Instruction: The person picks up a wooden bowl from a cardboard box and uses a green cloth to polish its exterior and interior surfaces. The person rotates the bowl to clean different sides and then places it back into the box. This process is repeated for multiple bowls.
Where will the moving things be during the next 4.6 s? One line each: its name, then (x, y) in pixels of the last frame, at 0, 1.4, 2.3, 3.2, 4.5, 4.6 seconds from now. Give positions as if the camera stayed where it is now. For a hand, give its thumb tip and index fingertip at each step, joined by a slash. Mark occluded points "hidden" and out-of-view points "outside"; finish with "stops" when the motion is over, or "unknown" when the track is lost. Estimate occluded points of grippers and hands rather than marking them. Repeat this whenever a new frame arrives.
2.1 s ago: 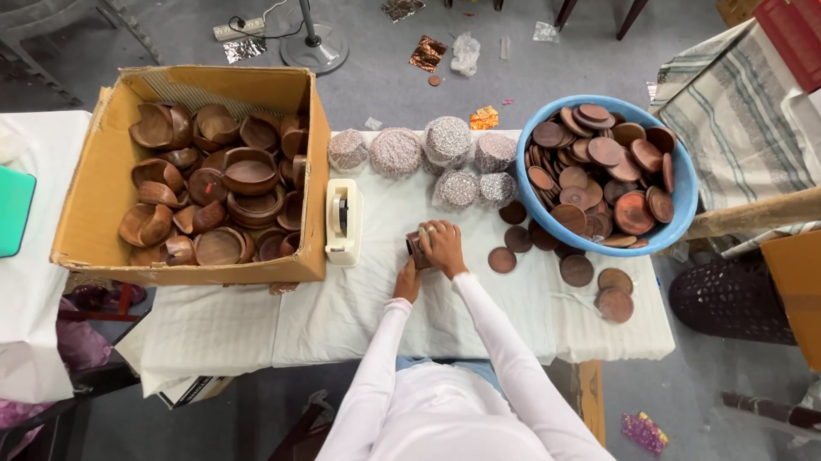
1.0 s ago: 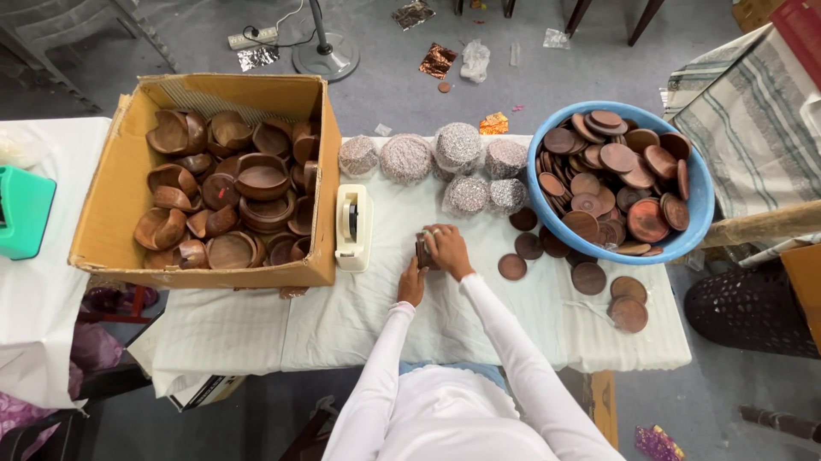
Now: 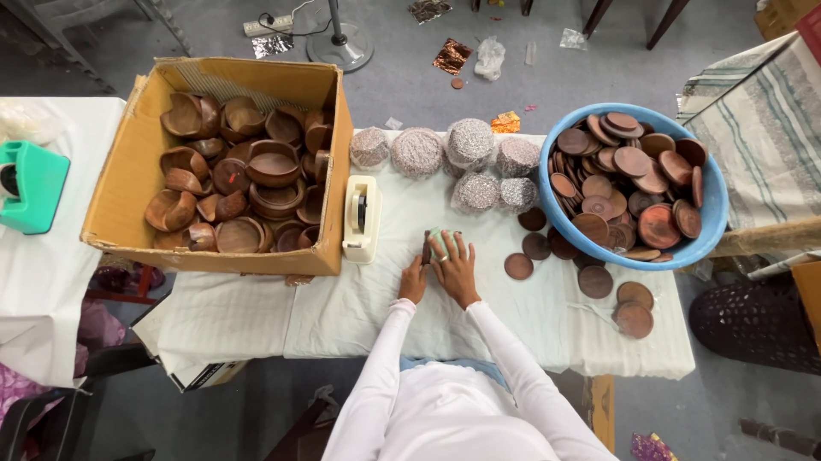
right hand: (431, 259)/(432, 236) (445, 225)/(450, 228) (433, 235)/(438, 222) (436, 277)/(429, 255) (439, 246)/(441, 224) (440, 235)/(443, 223)

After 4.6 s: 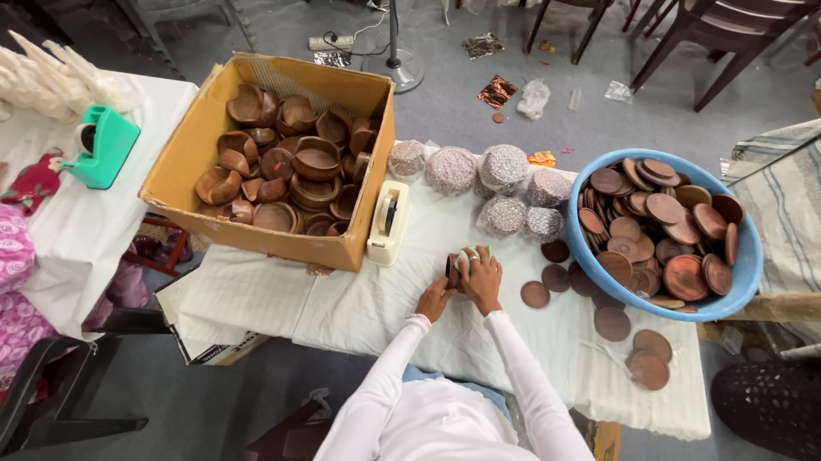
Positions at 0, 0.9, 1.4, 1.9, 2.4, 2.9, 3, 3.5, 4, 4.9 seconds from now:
brown wooden bowl: (458, 270) (461, 273) (458, 260) (457, 256) (455, 267) (453, 260) (453, 259) (453, 266) (454, 264) (443, 260)
green polishing cloth: (470, 257) (463, 257) (460, 256) (460, 258) (470, 248) (468, 255) (469, 254) (466, 255) (464, 253) (432, 244)
left hand: (454, 289)/(450, 280) (449, 275)/(444, 269) (452, 273)/(449, 268) (449, 280)/(451, 266) (453, 284)/(456, 276) (449, 272)/(448, 263) (452, 274)/(450, 266) (449, 272)/(443, 266) (454, 272)/(449, 269) (450, 282)/(448, 274)
right hand: (461, 259)/(465, 248) (479, 253)/(479, 255) (459, 269)/(462, 246) (456, 275)/(456, 252) (460, 244)/(463, 239) (460, 265)/(461, 246) (460, 261)/(461, 241) (461, 258)/(459, 239) (464, 256)/(464, 237) (434, 234)/(428, 241)

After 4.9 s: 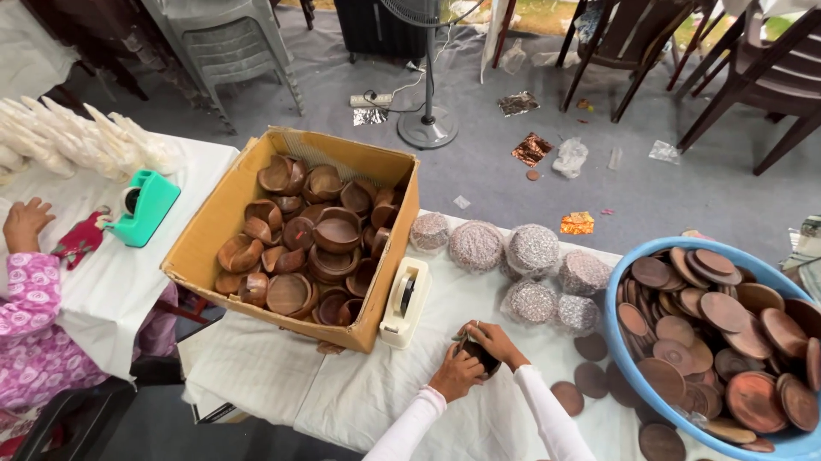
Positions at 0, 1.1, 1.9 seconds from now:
brown wooden bowl: (476, 355) (482, 351) (477, 373)
green polishing cloth: (464, 338) (499, 353) hidden
left hand: (482, 382)/(481, 372) (490, 380)/(487, 367) (485, 400)/(486, 389)
right hand: (466, 328)/(460, 333) (502, 351)/(504, 333) (486, 369)/(485, 350)

